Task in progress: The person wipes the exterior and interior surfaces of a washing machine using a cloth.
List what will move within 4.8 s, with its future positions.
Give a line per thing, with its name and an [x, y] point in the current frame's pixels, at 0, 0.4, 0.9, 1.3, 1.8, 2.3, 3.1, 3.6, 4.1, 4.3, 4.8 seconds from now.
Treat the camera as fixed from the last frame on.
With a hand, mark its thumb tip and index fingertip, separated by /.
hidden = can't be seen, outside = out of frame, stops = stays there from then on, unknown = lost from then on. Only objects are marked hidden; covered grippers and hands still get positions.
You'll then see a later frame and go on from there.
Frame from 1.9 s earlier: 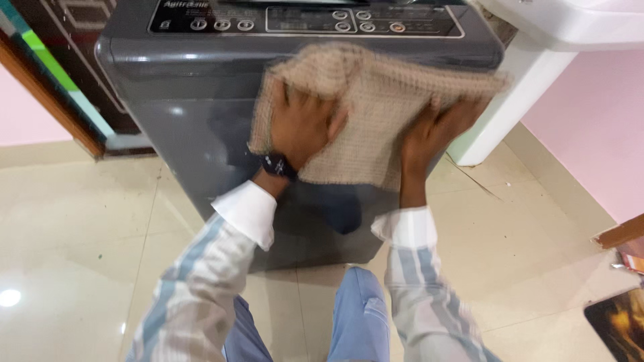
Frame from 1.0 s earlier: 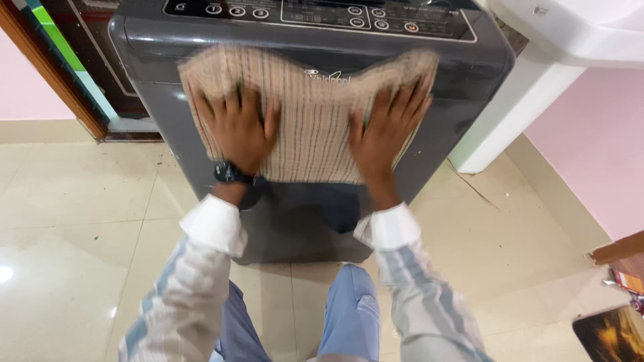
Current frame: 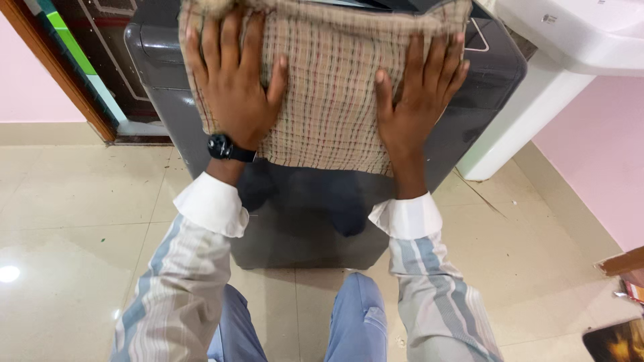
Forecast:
beige checked cloth: [324, 85] [313, 202] [334, 80] [320, 206] [335, 86] [275, 209] [378, 200] [375, 103] [320, 153] [324, 95] [308, 178]
left hand: [280, 69]/[255, 30] [285, 190]/[271, 184] [280, 60]/[259, 22] [291, 196]/[282, 196] [283, 88]/[264, 60] [247, 204]/[221, 199] [371, 192]/[367, 178] [340, 102]/[325, 76] [288, 143]/[265, 129] [281, 75]/[256, 47] [277, 164]/[261, 155]
right hand: [379, 79]/[417, 42] [348, 198]/[372, 185] [393, 64]/[434, 30] [354, 201]/[373, 188] [386, 73]/[413, 46] [284, 215]/[274, 199] [411, 200]/[435, 194] [418, 100]/[453, 74] [355, 144]/[371, 127] [368, 82]/[391, 54] [341, 170]/[357, 153]

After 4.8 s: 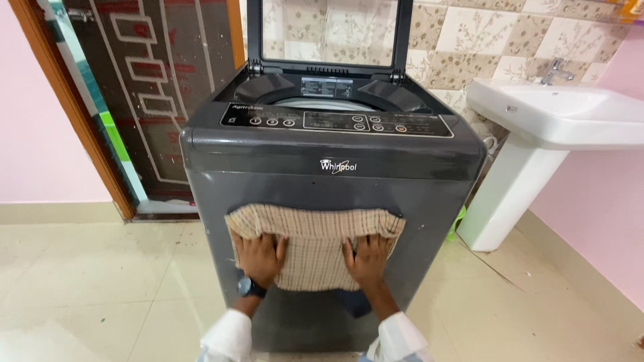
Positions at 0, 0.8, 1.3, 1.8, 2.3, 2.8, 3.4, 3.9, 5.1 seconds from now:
beige checked cloth: [314, 246] [290, 268] [263, 183] [273, 153] [353, 130] [296, 121] [210, 117] [225, 97] [243, 94]
left hand: [286, 234]/[272, 226] [258, 252]/[240, 237] [213, 182]/[183, 168] [220, 126]/[208, 112] [329, 111]/[324, 93] [264, 116]/[251, 97] [221, 103]/[210, 91] [236, 102]/[227, 89] [257, 84]/[259, 96]
right hand: [344, 239]/[358, 222] [318, 259]/[326, 251] [287, 181]/[297, 154] [310, 152]/[323, 132] [394, 121]/[405, 107] [338, 114]/[351, 97] [210, 116]/[231, 103] [211, 83]/[230, 91] [239, 94]/[244, 107]

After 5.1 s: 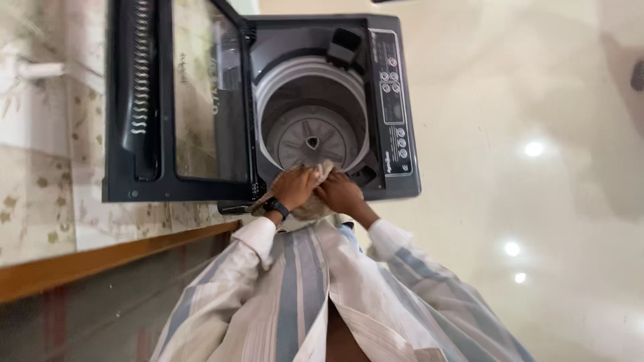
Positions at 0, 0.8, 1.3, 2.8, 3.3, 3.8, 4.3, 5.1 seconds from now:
beige checked cloth: [310, 191] [313, 186] [332, 186] [408, 194] [419, 166] [404, 144] [399, 79] [400, 166]
left hand: [311, 174]/[308, 176] [310, 184]/[306, 177] [327, 200]/[318, 189] [413, 188]/[415, 186] [402, 156]/[395, 142] [416, 159]/[409, 136] [401, 95]/[397, 74] [403, 202]/[404, 177]
right hand: [317, 193]/[320, 189] [313, 193]/[318, 186] [340, 205]/[340, 197] [410, 195]/[407, 192] [456, 167]/[483, 156] [409, 166]/[425, 148] [396, 108]/[412, 86] [402, 210]/[413, 188]

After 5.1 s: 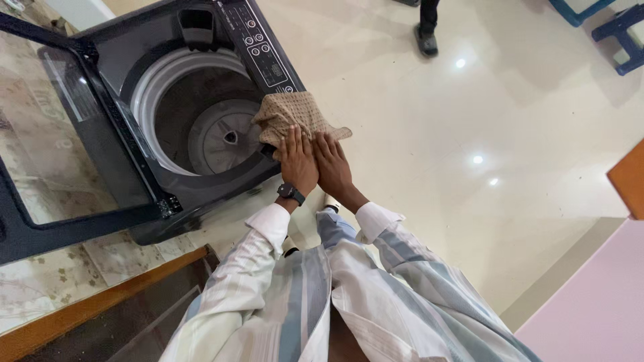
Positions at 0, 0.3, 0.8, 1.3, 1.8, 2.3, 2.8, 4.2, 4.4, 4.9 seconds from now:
beige checked cloth: [294, 121] [295, 110] [298, 104] [289, 76] outside outside outside outside outside outside
left hand: [314, 153]/[303, 129] [309, 127]/[301, 105] [312, 129]/[299, 113] [304, 98]/[284, 84] [248, 6]/outside outside outside/[161, 1] outside outside outside
right hand: [316, 161]/[315, 136] [315, 138]/[313, 111] [320, 136]/[309, 110] [308, 100]/[290, 74] [248, 7]/outside outside outside outside outside outside

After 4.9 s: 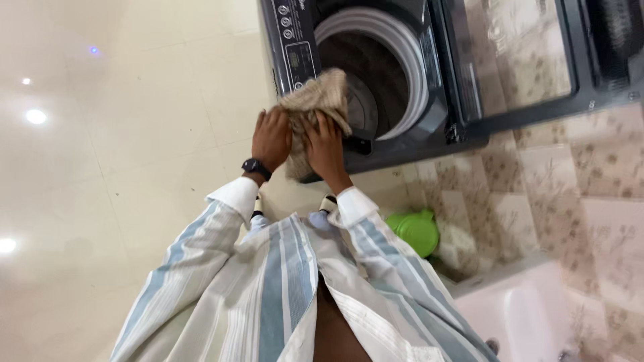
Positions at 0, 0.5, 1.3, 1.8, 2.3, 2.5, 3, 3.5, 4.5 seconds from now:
beige checked cloth: [314, 111] [311, 123] [312, 125] [300, 121] [300, 117] [290, 83] [302, 114] [286, 61] [274, 20]
left hand: [290, 127]/[286, 111] [317, 159]/[305, 138] [319, 133]/[307, 110] [309, 119]/[306, 87] [311, 140]/[316, 107] [306, 91]/[307, 58] [322, 139]/[316, 102] [306, 71]/[300, 35] [302, 36]/[295, 13]
right hand: [304, 135]/[304, 115] [320, 158]/[313, 137] [321, 140]/[316, 117] [310, 127]/[309, 97] [303, 149]/[317, 117] [298, 104]/[311, 69] [315, 154]/[321, 115] [294, 86]/[302, 45] [289, 64]/[296, 26]

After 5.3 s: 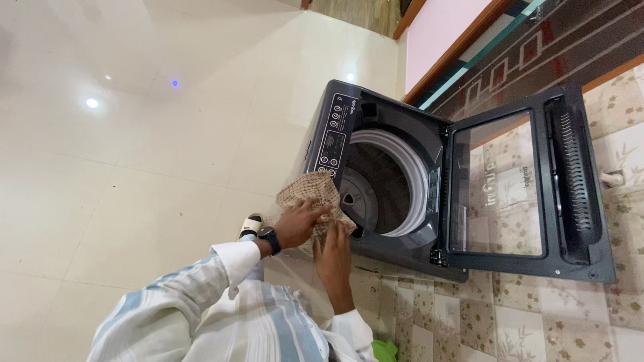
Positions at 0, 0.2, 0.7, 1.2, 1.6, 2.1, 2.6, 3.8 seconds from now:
beige checked cloth: [314, 203] [321, 193] [339, 109] [343, 115] [323, 162] [321, 220] [325, 177] [359, 83]
left hand: [320, 229]/[332, 209] [328, 190]/[336, 175] [351, 93]/[356, 84] [330, 101]/[327, 99] [320, 166]/[319, 145] [313, 228]/[314, 208] [339, 169]/[348, 153] [349, 73]/[359, 63]
right hand: [314, 238]/[332, 218] [305, 206]/[335, 184] [337, 102]/[355, 88] [329, 79]/[339, 69] [307, 152]/[317, 137] [313, 232]/[325, 217] [326, 181]/[344, 168] [345, 70]/[359, 70]

